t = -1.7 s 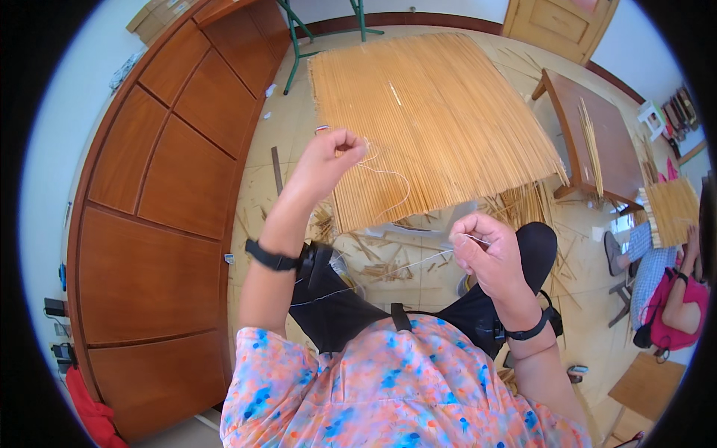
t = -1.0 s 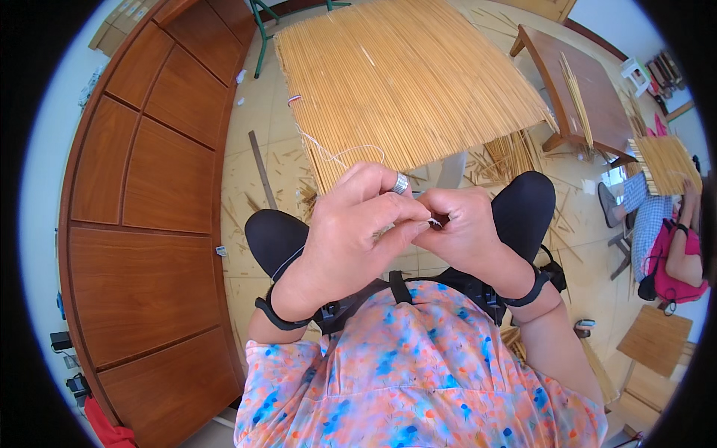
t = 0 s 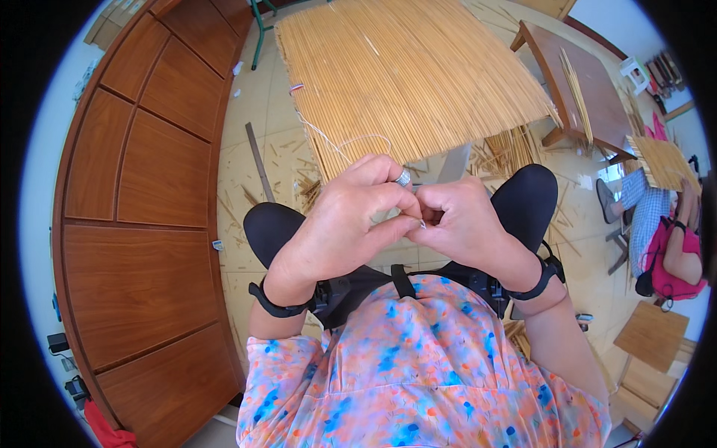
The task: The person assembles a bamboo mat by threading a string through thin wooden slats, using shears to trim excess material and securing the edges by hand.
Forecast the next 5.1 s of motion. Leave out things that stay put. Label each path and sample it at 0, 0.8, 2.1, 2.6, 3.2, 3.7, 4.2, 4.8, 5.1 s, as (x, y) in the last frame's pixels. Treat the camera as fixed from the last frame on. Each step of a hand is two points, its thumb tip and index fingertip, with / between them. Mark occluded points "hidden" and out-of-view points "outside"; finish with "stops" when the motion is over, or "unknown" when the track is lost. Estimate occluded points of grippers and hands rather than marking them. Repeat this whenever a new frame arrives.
white string: (361, 137) (381, 148) (351, 190) (415, 225) (412, 203) (352, 152) stops
long metal needle: (423, 225) (422, 184) hidden (489, 152) (485, 171) (437, 208) hidden hidden hidden
left hand: (407, 223)/(409, 213) (355, 148)/(367, 152) (393, 244)/(388, 243) (370, 278)/(368, 277) (357, 256)/(356, 251) (414, 219)/(417, 211) (424, 224)/(427, 216) (425, 204)/(425, 213) (428, 208)/(437, 210)
right hand: (407, 227)/(425, 220) (426, 186)/(424, 189) (412, 210)/(402, 212) (495, 153)/(482, 136) (490, 174)/(492, 126) (447, 217)/(465, 133) (432, 225)/(434, 149) (430, 215)/(427, 185) (434, 215)/(432, 197)

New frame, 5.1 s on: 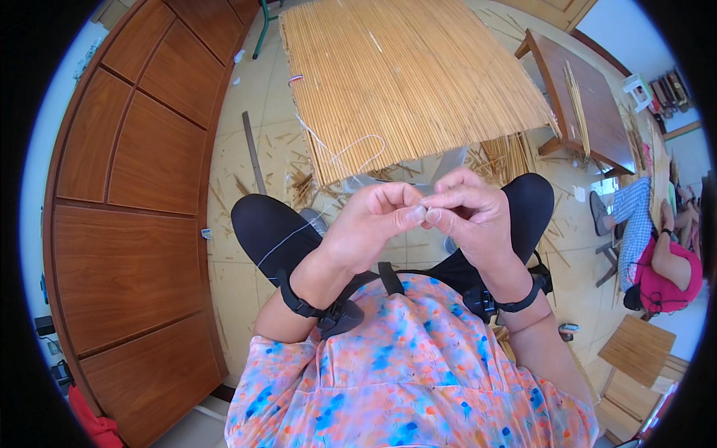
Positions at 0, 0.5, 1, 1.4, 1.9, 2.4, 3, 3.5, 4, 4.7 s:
white string: (347, 149) (422, 217) (399, 203) (453, 260) (482, 262) (523, 219) (558, 161) (556, 174) (472, 180) (396, 233)
left hand: (421, 209)/(430, 211) (392, 223)/(397, 222) (299, 221)/(305, 206) (314, 231)/(315, 207) (410, 250)/(431, 218) (314, 229)/(319, 193) (484, 217)/(496, 141) (443, 216)/(446, 231) (328, 216)/(335, 229) (378, 236)/(378, 248)
right hand: (426, 217)/(426, 198) (523, 168)/(516, 179) (621, 161)/(618, 168) (678, 192)/(679, 186) (703, 212)/(704, 226) (689, 174)/(694, 164) unknown

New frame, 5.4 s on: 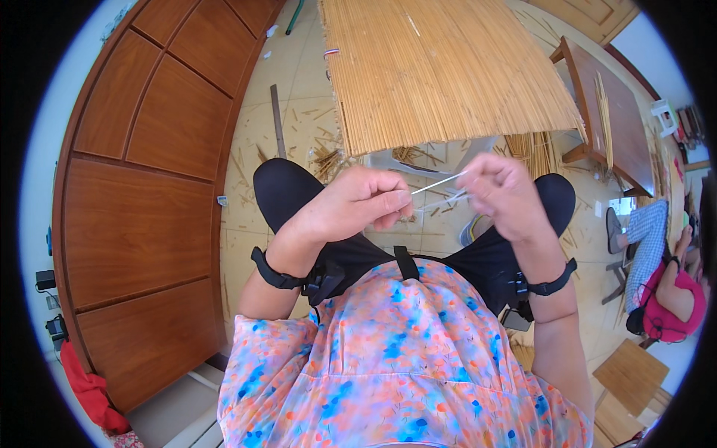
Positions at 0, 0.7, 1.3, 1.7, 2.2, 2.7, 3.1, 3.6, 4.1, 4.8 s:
white string: (437, 184) (474, 135) (324, 226) (353, 231) (350, 232) (348, 231) (345, 224) (346, 216) (332, 190) (376, 228)
long metal needle: hidden (436, 159) (325, 211) (330, 213) (336, 216) (342, 243) (343, 246) (317, 234) (218, 196) hidden
left hand: (408, 197)/(402, 216) (370, 170)/(381, 175) (269, 236)/(270, 234) (332, 229)/(326, 221) (325, 227)/(322, 223) (321, 232)/(327, 221) (327, 244)/(332, 238) (294, 218)/(301, 217) (227, 199)/(233, 193) (231, 222)/(230, 210)
right hand: (466, 179)/(463, 184) (560, 123)/(550, 125) (383, 222)/(386, 220) (374, 231)/(376, 229) (380, 242)/(382, 240) (379, 239)/(381, 237) (380, 221)/(382, 223) (396, 208)/(398, 212) (468, 182)/(467, 186) (559, 176)/(490, 134)

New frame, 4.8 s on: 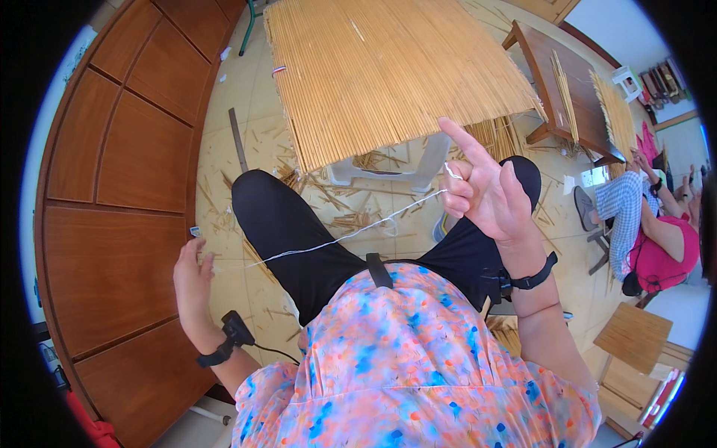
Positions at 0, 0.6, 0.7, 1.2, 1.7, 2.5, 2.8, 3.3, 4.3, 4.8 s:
white string: (336, 241) (416, 206) (418, 206) (401, 193) (402, 212) (395, 233) (385, 234) (393, 235) (420, 194) (413, 214)
left hand: (202, 252)/(200, 241) (391, 213)/(411, 191) (393, 211)/(411, 196) (383, 196)/(387, 190) (389, 195)/(398, 176) (394, 213)/(395, 209) (387, 195)/(391, 184) (385, 195)/(392, 191) (399, 212)/(399, 205) (402, 218)/(398, 208)
right hand: (515, 161)/(441, 129) (457, 161)/(390, 161) (460, 163)/(391, 163) (406, 200)/(401, 190) (423, 190)/(423, 188) (415, 208)/(417, 204) (392, 221)/(397, 224) (408, 213)/(414, 218) (447, 209)/(437, 181) (423, 214)/(418, 214)

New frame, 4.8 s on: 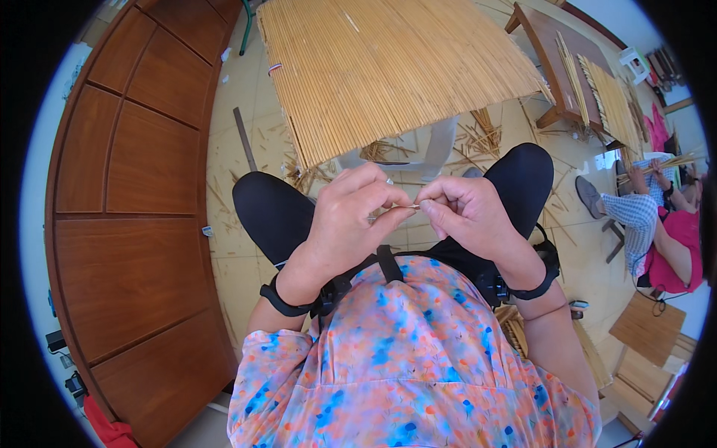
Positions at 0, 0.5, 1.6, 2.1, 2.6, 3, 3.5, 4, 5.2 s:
white string: (414, 207) (421, 201) (410, 204) (397, 238) (401, 239) (401, 240) (393, 238) (408, 245) (432, 204)
left hand: (403, 212)/(398, 202) (414, 209)/(415, 186) (402, 209)/(401, 201) (388, 205)/(392, 200) (385, 205)/(387, 202) (392, 201)/(398, 199) (360, 175)/(359, 170) (406, 211)/(410, 198) (420, 209)/(423, 196)
right hand: (425, 207)/(420, 208) (427, 198)/(426, 204) (435, 193)/(426, 181) (409, 207)/(403, 208) (411, 210)/(408, 207) (415, 210)/(413, 205) (422, 208)/(421, 208) (418, 207)/(411, 212) (436, 205)/(433, 210)

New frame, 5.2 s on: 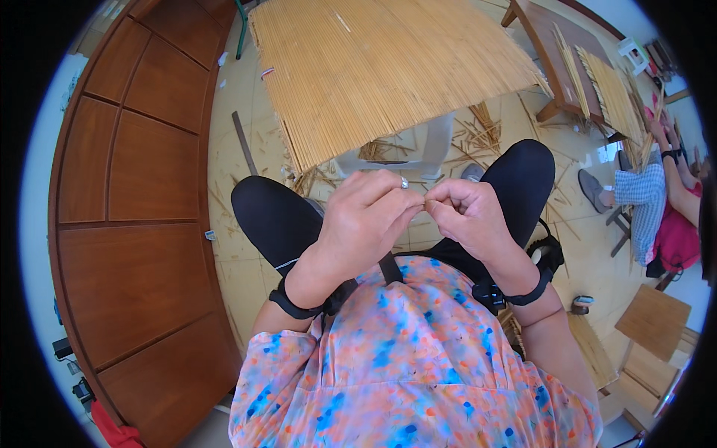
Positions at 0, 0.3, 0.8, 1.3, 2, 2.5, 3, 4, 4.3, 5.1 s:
white string: (425, 204) (369, 226) (331, 245) (307, 263) (308, 243) (343, 220) (382, 218) (373, 216) (331, 237) (319, 233)
small thread snips: hidden hidden (272, 261) (287, 255) (221, 243) (319, 219) (375, 212) (365, 218) (191, 205) hidden
left hand: (412, 209)/(414, 197) (344, 178)/(344, 174) (233, 243)/(233, 244) (290, 262)/(287, 262) (234, 243)/(230, 247) (314, 226)/(316, 194) (366, 222)/(371, 190) (355, 223)/(364, 196) (199, 209)/(197, 191) (290, 263)/(289, 266)
right hand: (430, 205)/(426, 210) (421, 202)/(417, 206) (422, 183)/(418, 186) (350, 226)/(348, 229) (365, 201)/(359, 204) (373, 199)/(366, 203) (387, 208)/(381, 212) (380, 215)/(378, 220) (430, 196)/(429, 202) (442, 173)/(455, 184)

